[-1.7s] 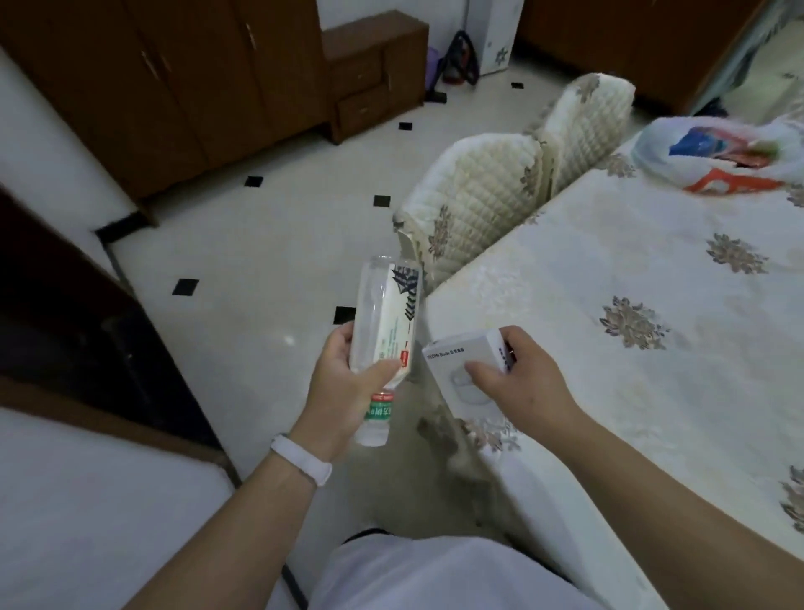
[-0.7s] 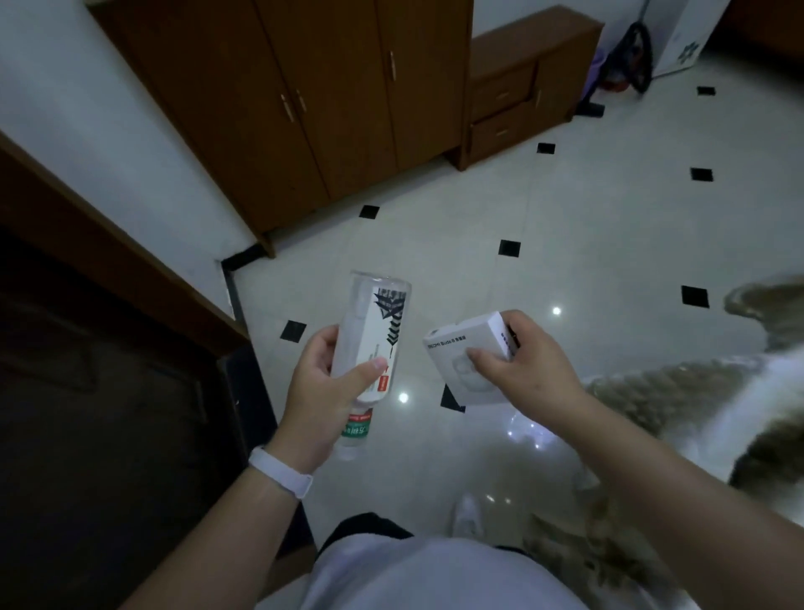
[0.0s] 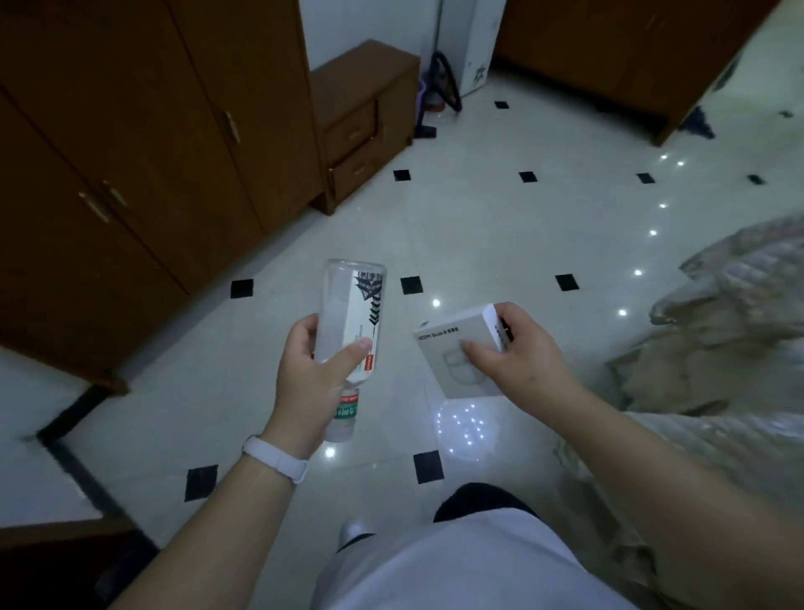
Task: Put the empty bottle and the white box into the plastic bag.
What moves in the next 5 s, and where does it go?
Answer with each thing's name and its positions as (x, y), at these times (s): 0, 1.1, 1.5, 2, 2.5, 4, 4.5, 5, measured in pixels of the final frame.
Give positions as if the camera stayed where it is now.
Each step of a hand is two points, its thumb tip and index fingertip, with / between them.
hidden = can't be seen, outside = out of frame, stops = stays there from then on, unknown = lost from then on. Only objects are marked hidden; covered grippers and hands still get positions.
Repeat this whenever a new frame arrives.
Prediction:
clear empty bottle with green label: (349, 342) (547, 101) (597, 43) (685, 55) outside outside outside outside
white earbuds box: (462, 353) (612, 131) (655, 79) (721, 96) outside outside outside hidden
left hand: (367, 341)/(341, 318) (551, 114)/(539, 103) (601, 60)/(593, 53) (682, 76)/(679, 71) outside outside outside outside
right hand: (467, 340)/(478, 327) (618, 130)/(628, 126) (664, 72)/(675, 72) (729, 101)/(741, 98) outside outside outside outside

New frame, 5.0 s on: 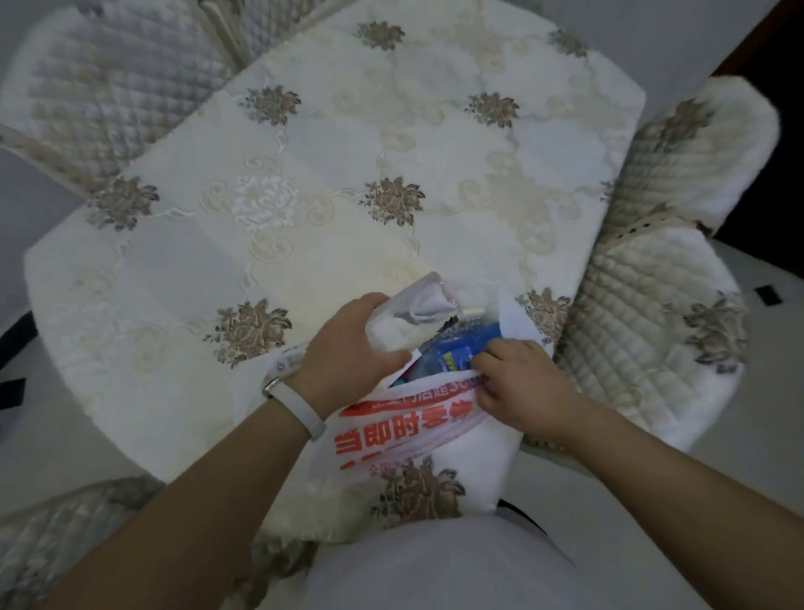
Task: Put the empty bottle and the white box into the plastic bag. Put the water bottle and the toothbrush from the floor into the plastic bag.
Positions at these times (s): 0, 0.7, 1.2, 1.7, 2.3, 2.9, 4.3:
clear empty bottle with green label: (407, 317) (467, 315) (448, 320) (476, 318) (461, 324) (443, 342) (443, 342)
white plastic bag with red print: (408, 400) (438, 407) (439, 395) (447, 375) (438, 370) (418, 414) outside
left hand: (413, 351)/(396, 309) (454, 343)/(450, 295) (442, 347)/(431, 306) (470, 340)/(458, 300) (433, 341)/(421, 314) (338, 415)/(330, 419) outside
right hand: (483, 389)/(485, 381) (547, 414)/(557, 412) (508, 312)/(513, 315) (534, 259)/(537, 276) (526, 279)/(527, 279) (477, 414)/(495, 423) outside

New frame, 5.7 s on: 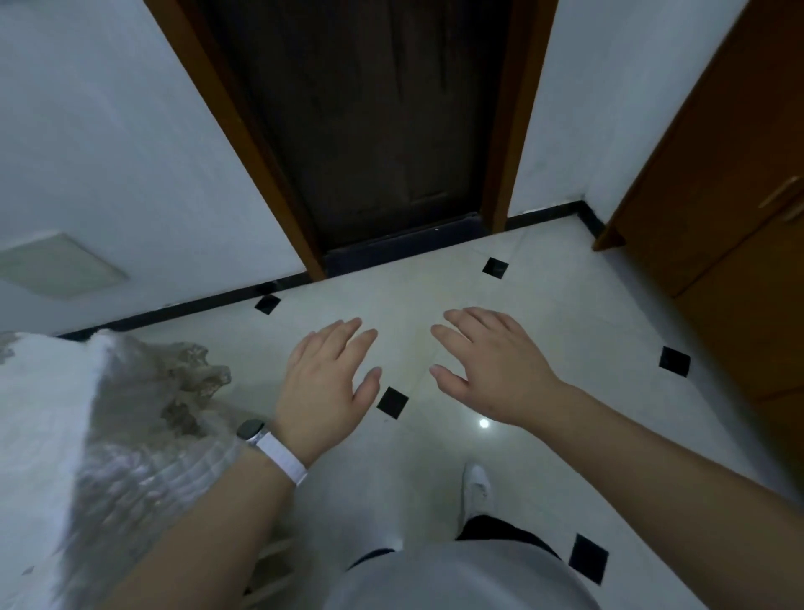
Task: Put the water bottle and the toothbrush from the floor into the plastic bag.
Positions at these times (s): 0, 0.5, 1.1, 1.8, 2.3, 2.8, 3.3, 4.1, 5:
left hand: (372, 368)/(367, 335) (283, 265)/(271, 247) (131, 192)/(116, 179) (18, 177)/outside outside outside outside outside outside
right hand: (440, 367)/(446, 337) (333, 233)/(333, 219) (153, 156)/(158, 150) (39, 148)/(32, 152) outside outside outside outside (10, 377)/(8, 370)

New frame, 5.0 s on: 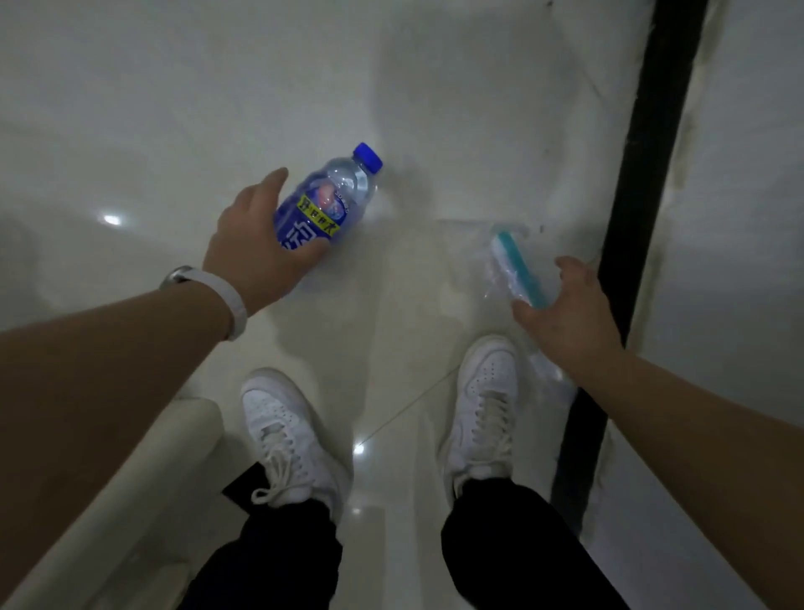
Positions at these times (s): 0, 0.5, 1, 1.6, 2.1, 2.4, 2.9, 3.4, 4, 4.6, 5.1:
blue-capped water bottle: (320, 211) (320, 210) (324, 169) hidden hidden hidden hidden hidden hidden hidden hidden
teal toothbrush in clear wrapper: (525, 287) (527, 273) (566, 219) hidden hidden hidden hidden hidden hidden hidden hidden
left hand: (325, 239)/(280, 177) (336, 246)/(304, 201) (366, 206)/(303, 134) unknown
right hand: (512, 298)/(558, 257) (519, 292)/(533, 281) (552, 223)/(575, 209) unknown

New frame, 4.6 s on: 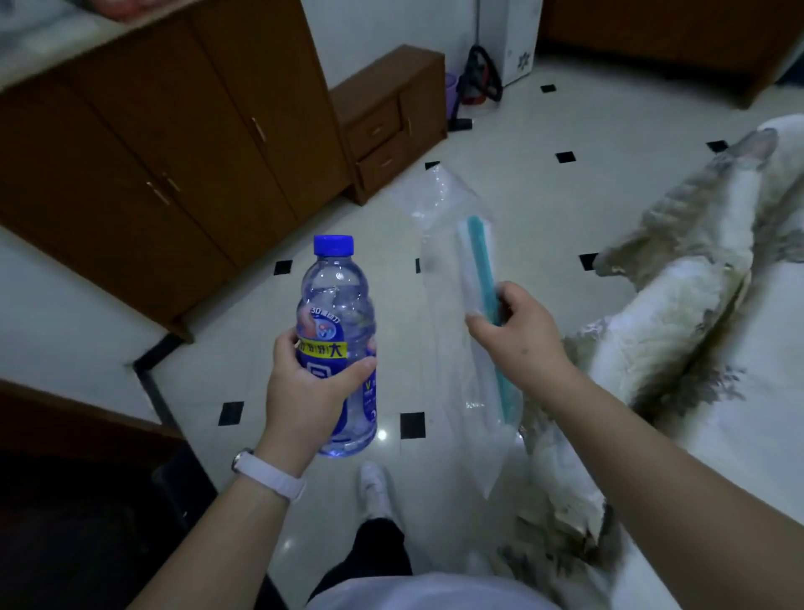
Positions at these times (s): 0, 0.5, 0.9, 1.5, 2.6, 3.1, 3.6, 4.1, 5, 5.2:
blue-capped water bottle: (335, 346) (367, 173) (441, 133) (573, 34) outside outside outside outside outside outside
teal toothbrush in clear wrapper: (487, 317) (491, 196) (537, 168) (675, 63) outside outside outside outside outside outside
left hand: (372, 363)/(321, 329) (386, 189)/(361, 163) (453, 147)/(436, 126) (583, 48)/(571, 27) outside outside outside outside outside outside
right hand: (472, 314)/(479, 307) (468, 183)/(482, 184) (520, 151)/(528, 149) (665, 42)/(674, 38) outside outside outside outside outside outside

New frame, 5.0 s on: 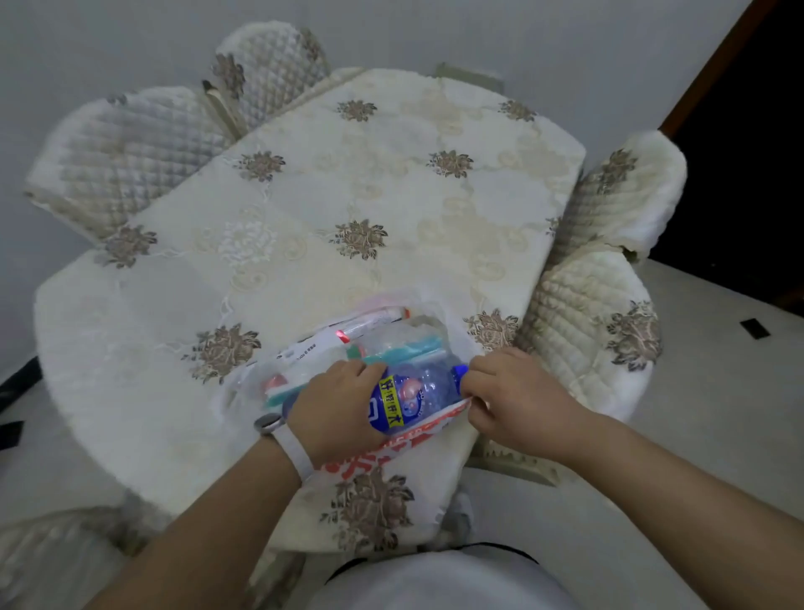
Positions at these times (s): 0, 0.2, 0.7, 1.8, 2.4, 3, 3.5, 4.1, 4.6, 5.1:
white plastic bag with red print: (358, 390) (351, 387) (349, 398) (355, 402) (384, 396) (377, 421) (390, 430) (394, 424) (390, 384) (389, 386)
blue-capped water bottle: (396, 399) (391, 403) (376, 436) (398, 516) (196, 455) (241, 377) (192, 376) (195, 371) (203, 361) (242, 327)
left hand: (403, 425)/(389, 359) (402, 428)/(387, 357) (367, 425)/(354, 377) (407, 562)/(380, 477) (226, 483)/(183, 447) (264, 401)/(229, 366) (226, 393)/(185, 375) (222, 391)/(188, 370) (234, 383)/(195, 361) (279, 356)/(229, 325)
right hand: (476, 404)/(480, 405) (467, 392)/(474, 395) (438, 381)/(440, 381) (447, 417)/(446, 419) (314, 469)/(304, 456) (348, 395)/(340, 397) (332, 326)/(346, 328) (338, 323)/(342, 327) (319, 248)/(320, 255) (321, 235)/(320, 240)

